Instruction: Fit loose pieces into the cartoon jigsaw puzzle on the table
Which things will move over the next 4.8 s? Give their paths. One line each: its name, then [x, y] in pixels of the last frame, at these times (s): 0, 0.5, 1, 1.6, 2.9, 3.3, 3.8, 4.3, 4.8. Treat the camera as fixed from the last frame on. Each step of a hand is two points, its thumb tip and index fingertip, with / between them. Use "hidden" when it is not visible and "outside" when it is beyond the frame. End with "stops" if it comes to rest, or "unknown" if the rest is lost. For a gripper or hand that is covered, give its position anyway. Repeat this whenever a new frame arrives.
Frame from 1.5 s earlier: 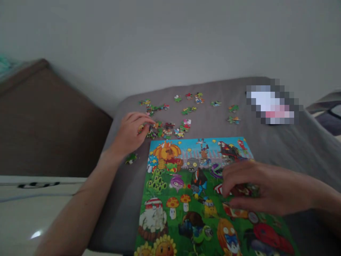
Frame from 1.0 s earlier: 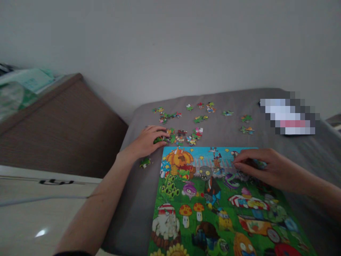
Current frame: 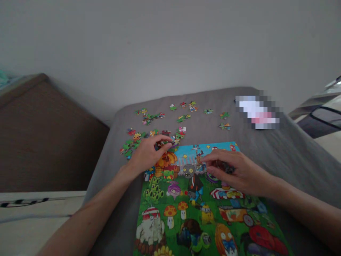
dark brown and red jigsaw piece: [166, 133] [165, 132] [182, 139] [236, 156] [225, 155] [226, 155] [224, 155] stops
green multicolored jigsaw piece: hidden hidden hidden [187, 163] [175, 152] [175, 152] [176, 153] [177, 160] [183, 169]
left hand: [171, 144]/[171, 143] [165, 132]/[167, 131] [180, 140]/[175, 141] [191, 161]/[189, 163] [178, 154]/[178, 151] [178, 155]/[178, 151] [180, 155]/[179, 152] [173, 143]/[181, 147] [183, 175]/[189, 165]
right hand: [207, 168]/[200, 165] [210, 166]/[202, 169] [215, 160]/[208, 143] [239, 157]/[232, 157] [231, 159]/[221, 154] [229, 160]/[230, 157] [228, 159]/[211, 143] [222, 158]/[214, 149] [223, 160]/[223, 158]

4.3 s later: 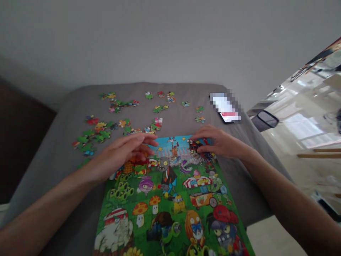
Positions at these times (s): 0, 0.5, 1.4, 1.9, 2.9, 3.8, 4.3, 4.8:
green multicolored jigsaw piece: [150, 154] [156, 164] [160, 155] [180, 168] [198, 174] [198, 173] [195, 174] [188, 180]
left hand: [146, 135]/[155, 140] [156, 170]/[163, 160] [161, 157]/[162, 151] [178, 175]/[180, 167] [161, 162]/[170, 153] stops
right hand: [195, 151]/[189, 142] [196, 153]/[196, 151] [189, 152]/[186, 155] [181, 166]/[177, 162] [204, 177]/[197, 177] [198, 175]/[204, 170] [195, 159]/[198, 160] [191, 198]/[183, 186]

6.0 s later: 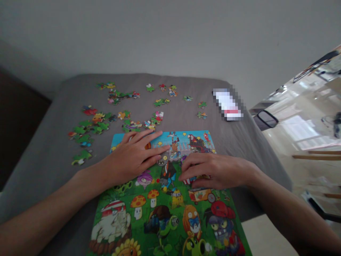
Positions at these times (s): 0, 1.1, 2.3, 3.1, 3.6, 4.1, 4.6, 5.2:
green and purple jigsaw piece: hidden hidden hidden hidden hidden [133, 129] [137, 124] [141, 120]
left hand: [159, 156]/[169, 149] [159, 156]/[169, 149] [159, 156]/[169, 150] [111, 119]/[116, 117] [107, 132]/[102, 130] [133, 132]/[133, 126] [138, 121]/[142, 120] [141, 120]/[133, 120]
right hand: [192, 187]/[178, 185] [191, 187]/[178, 182] [190, 185]/[179, 183] [198, 153]/[192, 153] [194, 153]/[188, 153] [194, 150]/[190, 152] [197, 137]/[194, 139] [205, 134]/[200, 137]

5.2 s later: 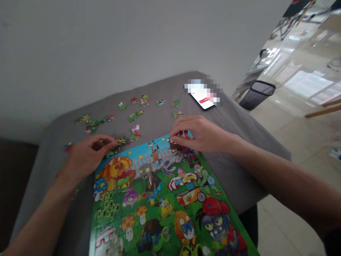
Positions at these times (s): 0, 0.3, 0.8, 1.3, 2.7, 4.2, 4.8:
green and purple jigsaw piece: [120, 142] [130, 148] [166, 170] [176, 178] [176, 175] [160, 173] [162, 170]
left hand: [118, 142]/[114, 144] [128, 149]/[128, 149] [157, 176]/[163, 178] [154, 177]/[162, 182] [153, 198]/[176, 199] [151, 184]/[162, 183] [158, 193]/[170, 188]
right hand: [173, 139]/[171, 142] [167, 146]/[161, 147] [177, 168]/[172, 173] [181, 182]/[176, 183] [182, 178]/[179, 177] [167, 173]/[167, 176] [169, 173]/[168, 176]

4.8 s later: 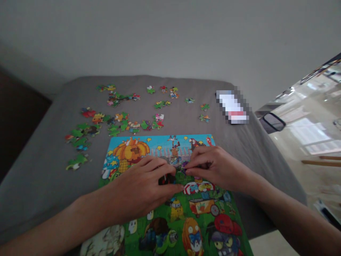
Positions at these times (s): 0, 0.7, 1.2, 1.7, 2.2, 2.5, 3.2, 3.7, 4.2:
dark gray and green jigsaw piece: [146, 125] [146, 125] [146, 125] [146, 125] [147, 125] [169, 150] [232, 247] outside outside
left hand: [172, 189]/[186, 189] [171, 191]/[186, 189] [173, 189]/[185, 185] [176, 190]/[182, 180] [144, 127]/[150, 121] [165, 149]/[164, 144] [181, 210]/[189, 212] [181, 214]/[189, 214] [183, 213]/[194, 208]
right hand: [186, 172]/[183, 174] [185, 173]/[185, 172] [185, 175]/[186, 176] [187, 171]/[184, 178] [196, 145]/[195, 149] [190, 170]/[183, 151] outside/[230, 250] outside outside

